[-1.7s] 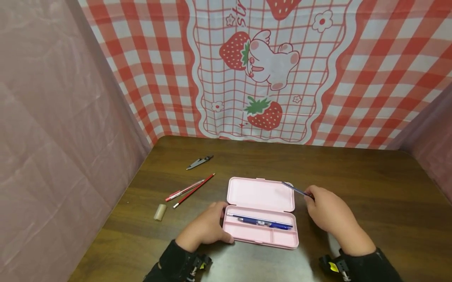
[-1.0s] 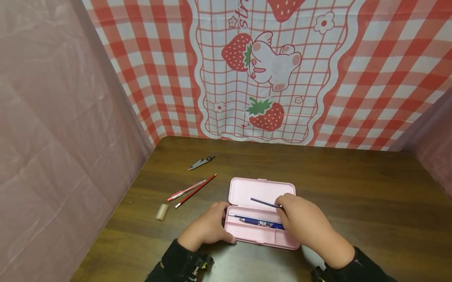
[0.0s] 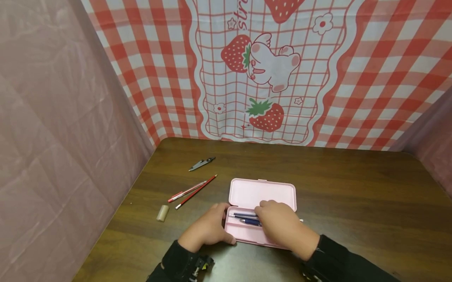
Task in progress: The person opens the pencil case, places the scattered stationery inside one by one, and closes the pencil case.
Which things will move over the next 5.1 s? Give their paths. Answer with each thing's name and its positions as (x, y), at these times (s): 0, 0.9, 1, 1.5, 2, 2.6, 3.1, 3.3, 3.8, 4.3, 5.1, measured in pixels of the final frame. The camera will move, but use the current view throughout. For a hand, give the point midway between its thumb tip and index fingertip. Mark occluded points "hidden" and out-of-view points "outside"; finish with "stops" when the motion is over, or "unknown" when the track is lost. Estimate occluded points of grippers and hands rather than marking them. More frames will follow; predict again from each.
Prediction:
left hand: (238, 222) (238, 222) (238, 222) (238, 223) (238, 222) (238, 221) (235, 207) (229, 202) (194, 197) (170, 203) (170, 205)
right hand: (264, 217) (258, 217) (259, 218) (267, 216) (289, 212) (290, 227) stops

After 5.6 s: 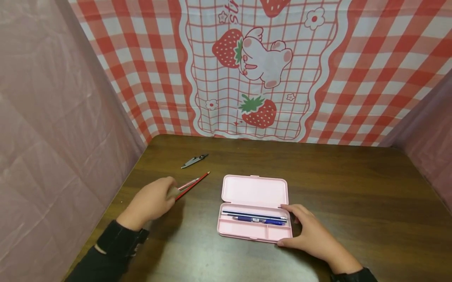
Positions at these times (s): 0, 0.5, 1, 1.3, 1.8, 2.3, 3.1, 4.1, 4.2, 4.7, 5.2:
tan eraser: (173, 191) (207, 181) (250, 204) (268, 219) hidden hidden hidden (277, 232) stops
left hand: (180, 192) (214, 181) (254, 204) (271, 218) (286, 230) (289, 235) (286, 234) (266, 213) (258, 202) (220, 165) (205, 158)

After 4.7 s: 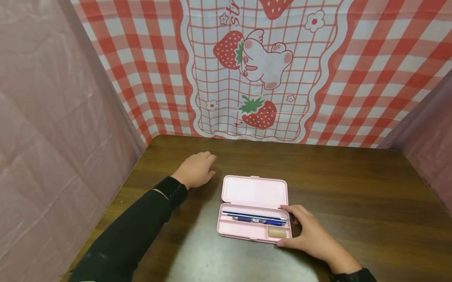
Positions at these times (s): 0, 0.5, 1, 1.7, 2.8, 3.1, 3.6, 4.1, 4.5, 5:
grey drawing compass: (196, 161) (196, 161) (198, 162) (202, 163) (217, 163) (228, 176) (241, 208) (249, 226) (248, 231) (247, 233)
left hand: (220, 165) (205, 158) (202, 163) (203, 163) (219, 165) (230, 176) (238, 206) (246, 223) (244, 226) (244, 228)

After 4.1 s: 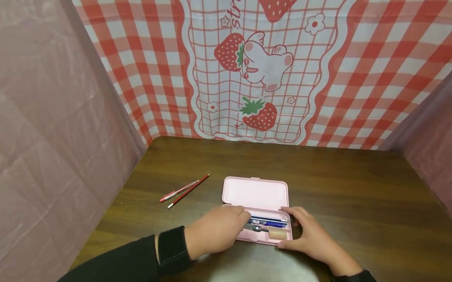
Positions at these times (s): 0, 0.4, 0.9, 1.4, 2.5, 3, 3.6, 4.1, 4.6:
grey drawing compass: (250, 227) (248, 232) (247, 234) (249, 236) (246, 236) (245, 233) stops
left hand: (246, 224) (245, 228) (244, 229) (249, 231) (244, 229) (243, 227) (235, 215) (207, 192) (191, 186)

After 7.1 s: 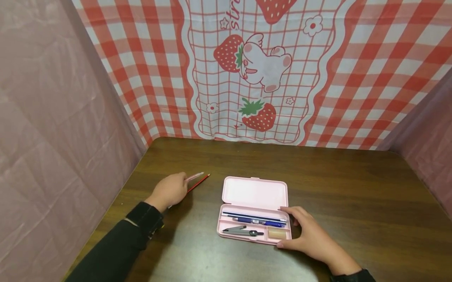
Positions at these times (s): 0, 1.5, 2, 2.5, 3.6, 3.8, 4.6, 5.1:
red and clear pen: (189, 179) (242, 204) (255, 214) (255, 219) (256, 217) (257, 217) (251, 217) (251, 217)
left hand: (192, 182) (242, 205) (251, 211) (253, 216) (258, 209) (257, 215) (247, 207) (217, 181)

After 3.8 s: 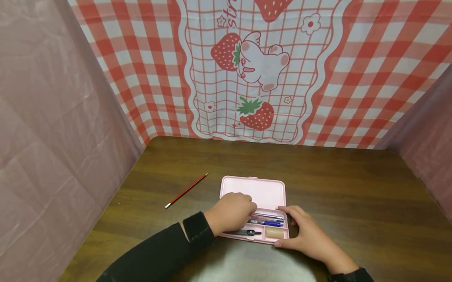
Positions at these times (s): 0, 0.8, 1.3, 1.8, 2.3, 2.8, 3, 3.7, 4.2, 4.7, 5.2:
red pencil: (186, 190) (186, 190) (186, 190) (186, 190) (192, 186) (187, 184) (188, 185) (190, 179) (197, 177) (222, 186) (242, 194)
left hand: (255, 214) (245, 206) (215, 180) (194, 182) (192, 184) (190, 186) (190, 186) (195, 181) (203, 179) (225, 188) (246, 198)

